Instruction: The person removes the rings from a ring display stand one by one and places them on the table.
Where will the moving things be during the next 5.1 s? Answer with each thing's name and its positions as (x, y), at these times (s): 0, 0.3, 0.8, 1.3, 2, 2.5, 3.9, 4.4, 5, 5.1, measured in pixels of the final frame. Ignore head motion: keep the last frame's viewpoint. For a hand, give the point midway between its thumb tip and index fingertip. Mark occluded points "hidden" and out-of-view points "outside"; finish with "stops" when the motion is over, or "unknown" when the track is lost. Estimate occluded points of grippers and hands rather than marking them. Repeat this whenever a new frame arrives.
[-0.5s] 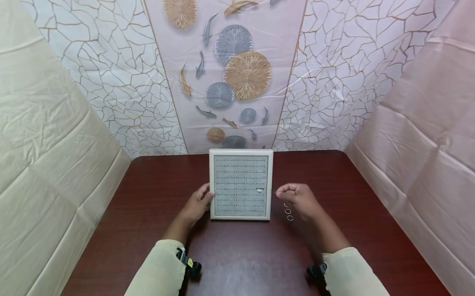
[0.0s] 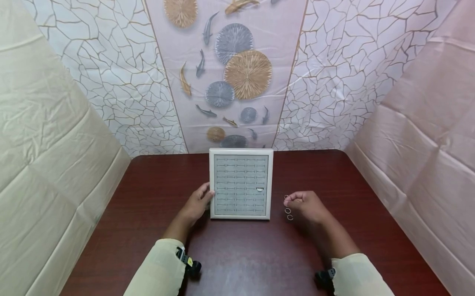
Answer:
thin metal ring: (285, 203) (290, 214) (290, 222) stops
wide silver band ring: (259, 189) (259, 189) (259, 189) (259, 189) (259, 189) (259, 189) (260, 189) (262, 191) (272, 193) (275, 194)
right hand: (289, 203) (294, 213) (293, 223) (294, 225) (293, 206) (279, 195) (264, 189) (266, 191) (277, 193) (281, 194)

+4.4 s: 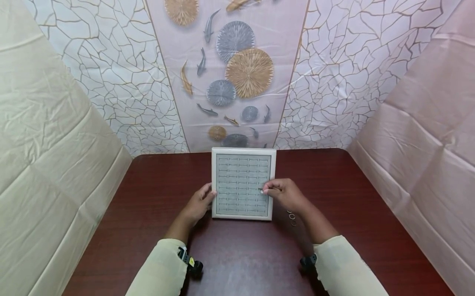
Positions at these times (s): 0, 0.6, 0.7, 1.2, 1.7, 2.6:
wide silver band ring: (263, 191) (274, 192) (276, 194) (287, 198) (297, 214) (294, 230)
right hand: (267, 191) (279, 193) (283, 194) (294, 199) (303, 213) (299, 229)

